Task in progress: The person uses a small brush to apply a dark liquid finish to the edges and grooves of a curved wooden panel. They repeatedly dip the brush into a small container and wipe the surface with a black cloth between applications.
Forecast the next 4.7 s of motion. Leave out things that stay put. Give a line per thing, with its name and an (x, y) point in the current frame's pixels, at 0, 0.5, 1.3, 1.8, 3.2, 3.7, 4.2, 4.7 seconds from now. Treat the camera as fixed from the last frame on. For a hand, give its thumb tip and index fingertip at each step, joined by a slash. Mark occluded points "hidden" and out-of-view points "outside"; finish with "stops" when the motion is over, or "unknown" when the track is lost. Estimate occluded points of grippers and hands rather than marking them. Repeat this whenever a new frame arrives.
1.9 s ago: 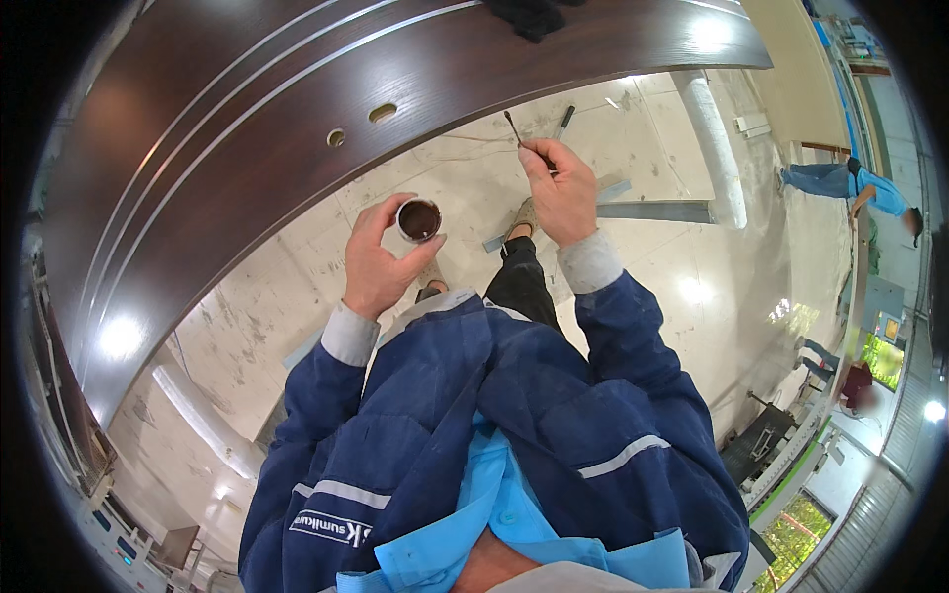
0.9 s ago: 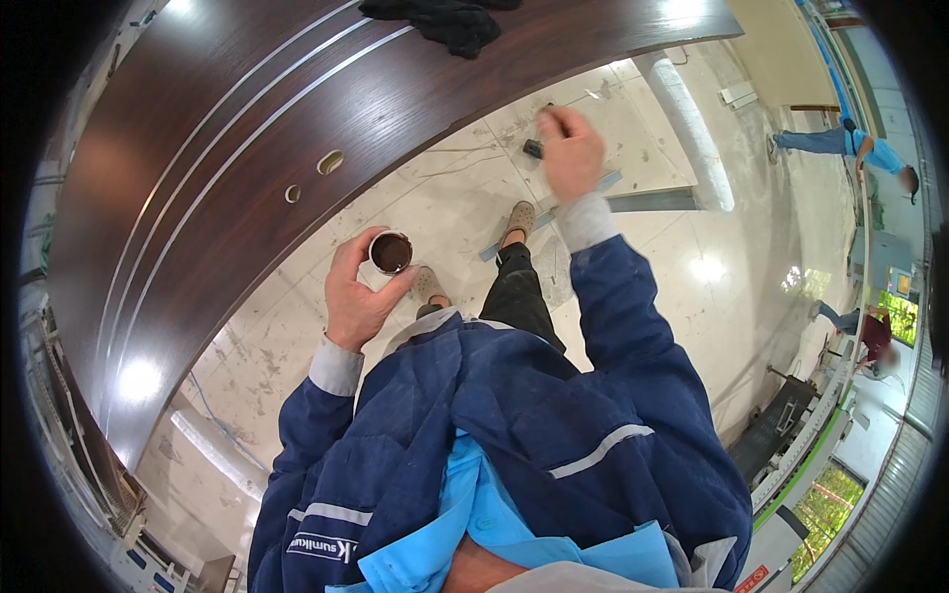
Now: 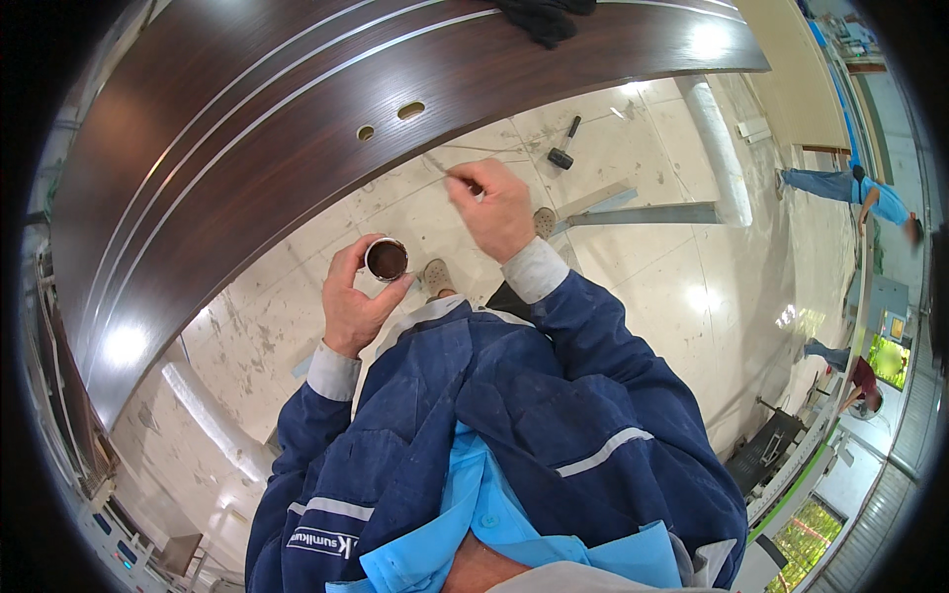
small white cup: (400, 250) (376, 268) (354, 276) (367, 267) (391, 260) (347, 297) (350, 292) (409, 277)
small thin brush: (443, 169) (436, 159) (400, 186) hidden (579, 108) (490, 139) (385, 190) (407, 195)
right hand: (460, 178)/(461, 169) (458, 172)/(460, 166) (424, 191)/(426, 184) (605, 109)/(607, 106) (578, 122)/(581, 119) (399, 200)/(403, 194) (406, 198)/(407, 193) (424, 205)/(414, 199)

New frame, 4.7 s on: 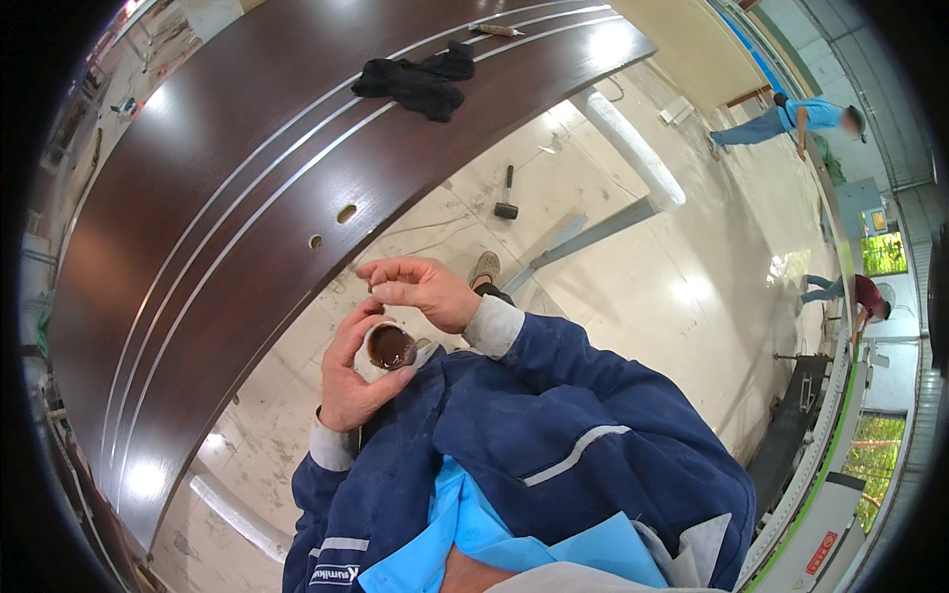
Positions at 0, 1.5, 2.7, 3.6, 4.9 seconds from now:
small white cup: (387, 348) (413, 171) (346, 250) (365, 522) (294, 543)
small thin brush: (366, 280) (380, 132) (303, 206) (312, 506) (336, 277)
black cloth: (418, 83) (649, 67) (612, 77) (184, 332) (184, 332)
left hand: (404, 370)/(384, 317) (436, 184)/(406, 159) (373, 267)/(336, 229) (392, 529)/(347, 503) (314, 551)/(282, 525)
right hand: (382, 285)/(374, 283) (647, 56)/(653, 62) (609, 66)/(612, 68) (276, 424)/(274, 415) (335, 291)/(343, 281)

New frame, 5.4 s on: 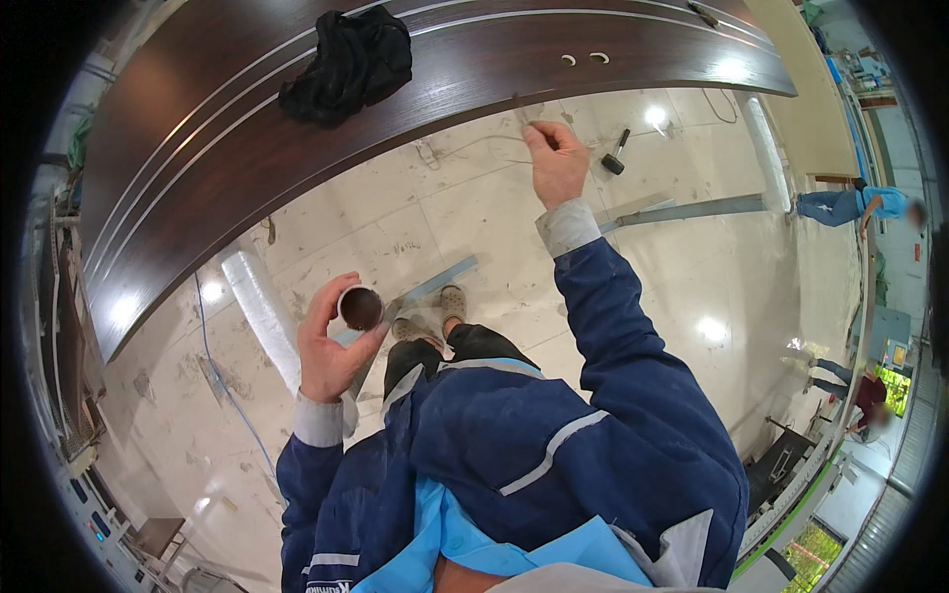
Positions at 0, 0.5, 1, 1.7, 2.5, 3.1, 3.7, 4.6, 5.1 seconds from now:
small white cup: (360, 307) (369, 265) (372, 271) (352, 268) (351, 263) (353, 282) (274, 362) (257, 372) (238, 380)
small thin brush: (523, 116) (445, 202) (385, 266) (444, 146) (532, 118) hidden hidden (395, 166) (417, 154)
left hand: (376, 329)/(355, 282) (386, 284)/(360, 247) (387, 283)/(361, 251) (371, 283)/(341, 251) (371, 277)/(342, 246) (372, 299)/(347, 261) (296, 373)/(265, 337) (277, 384)/(247, 349) (255, 394)/(228, 359)
right hand: (537, 126)/(539, 124) (467, 206)/(464, 202) (397, 263)/(396, 261) (446, 161)/(451, 157) (534, 130)/(540, 127) (520, 139)/(525, 134) (584, 113)/(587, 112) (400, 181)/(408, 174) (418, 166)/(425, 161)

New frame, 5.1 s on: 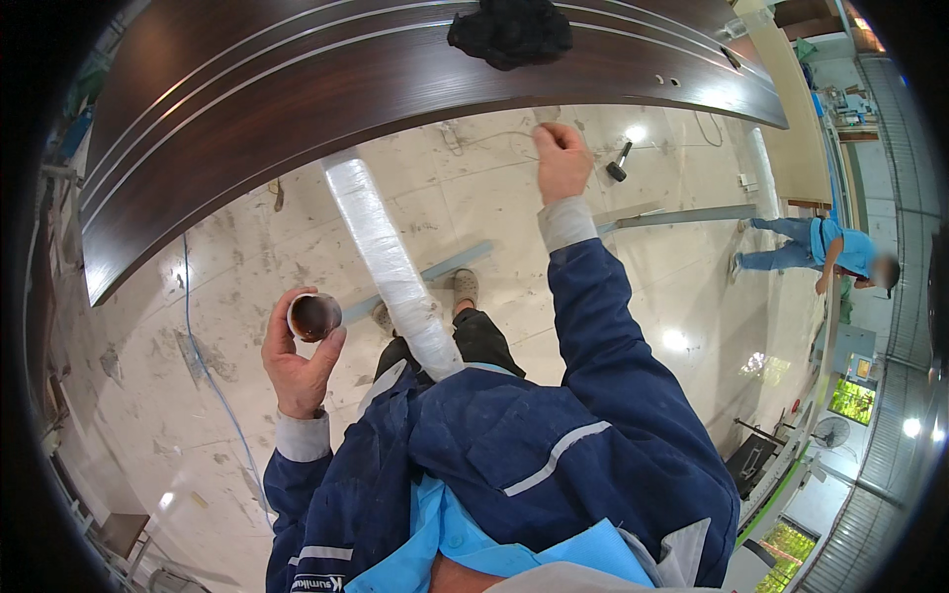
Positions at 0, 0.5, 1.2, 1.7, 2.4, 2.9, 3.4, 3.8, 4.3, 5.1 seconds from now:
small white cup: (314, 316) (285, 329) (302, 322) (286, 309) (244, 317) (279, 301) (274, 304) (239, 325) (223, 327) (333, 310)
small thin brush: (537, 119) (522, 118) (560, 116) (428, 145) (450, 131) (422, 138) (392, 147) (345, 165) (338, 182) (325, 223)
left hand: (337, 333)/(303, 289) (309, 345)/(275, 303) (325, 337)/(291, 295) (306, 327)/(280, 283) (262, 333)/(239, 289) (301, 318)/(276, 272) (296, 323)/(268, 277) (260, 343)/(235, 298) (240, 347)/(218, 302) (351, 345)/(337, 272)
right hand: (538, 129)/(539, 127) (519, 129)/(522, 126) (558, 124)/(563, 120) (436, 159)/(437, 153) (450, 148)/(454, 145) (490, 135)/(493, 131) (402, 163)/(406, 157) (351, 183)/(355, 177) (337, 185)/(346, 180) (338, 254)/(325, 248)

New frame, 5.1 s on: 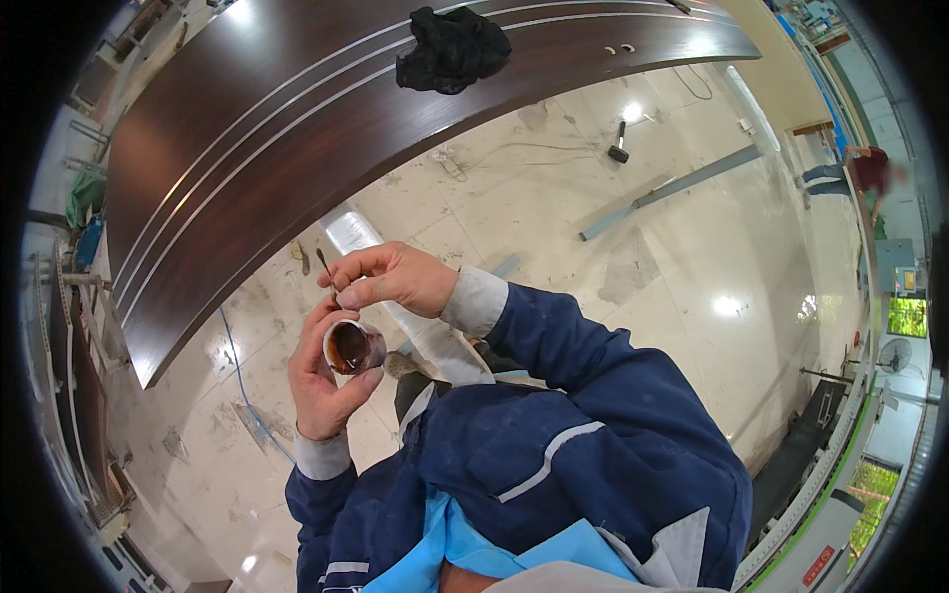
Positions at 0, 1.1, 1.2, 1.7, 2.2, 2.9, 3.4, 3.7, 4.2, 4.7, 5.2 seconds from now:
small white cup: (353, 348) (340, 338) (341, 335) (321, 375) (247, 453) (268, 435) (225, 419) (213, 413) (229, 388) stops
small thin brush: (329, 274) (308, 288) (310, 282) (290, 319) (218, 415) (292, 291) (292, 255) (323, 229) (221, 396) (232, 387) (253, 298)
black cloth: (452, 50) (656, 64) (677, 71) (424, 125) (166, 220) stops
left hand: (375, 375)/(351, 314) (364, 356)/(336, 312) (365, 352)/(337, 308) (340, 395)/(316, 345) (263, 470)/(241, 432) (282, 456)/(270, 412) (235, 441)/(230, 406) (220, 432)/(216, 399) (236, 406)/(228, 372) (237, 394)/(227, 361) (234, 402)/(227, 368)
right hand: (346, 298)/(336, 296) (660, 60)/(669, 63) (665, 57)/(675, 61) (402, 152)/(413, 150) (186, 285)/(197, 272) (290, 311)/(290, 304) (294, 270)/(303, 260) (315, 242)/(330, 234) (229, 403)/(232, 396) (240, 392)/(241, 388) (258, 314)/(266, 309)

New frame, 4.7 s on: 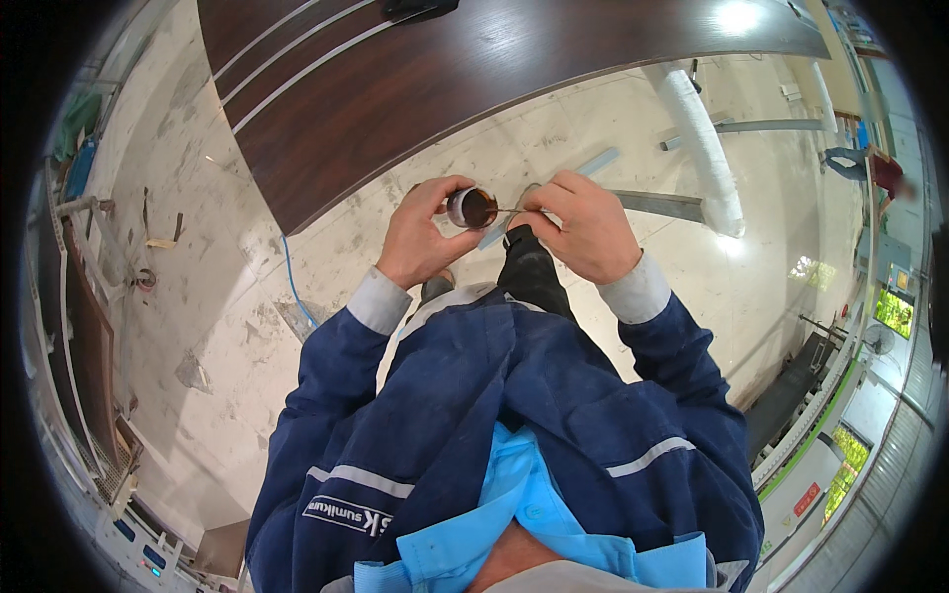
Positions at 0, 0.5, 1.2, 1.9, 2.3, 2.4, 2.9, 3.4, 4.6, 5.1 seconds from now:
small white cup: (472, 208) (465, 215) (474, 216) (474, 222) (453, 234) (442, 237) (422, 242) (412, 238) (388, 244) (387, 245)
small thin brush: (512, 211) (555, 105) (633, 79) (552, 110) (515, 123) (574, 98) (568, 101) (440, 226) (528, 119) (504, 122)
left hand: (482, 229)/(472, 182) (477, 240)/(464, 193) (487, 241)/(475, 194) (486, 247)/(474, 198) (466, 256)/(451, 209) (456, 262)/(441, 214) (437, 264)/(417, 217) (425, 256)/(407, 215) (406, 263)/(381, 222) (404, 265)/(381, 223)
right hand: (535, 216)/(537, 210) (566, 124)/(565, 121) (633, 92)/(635, 89) (562, 129)/(563, 121) (535, 136)/(538, 129) (573, 116)/(575, 112) (565, 121)/(566, 115) (457, 231)/(459, 223) (528, 137)/(533, 134) (508, 140)/(514, 134)

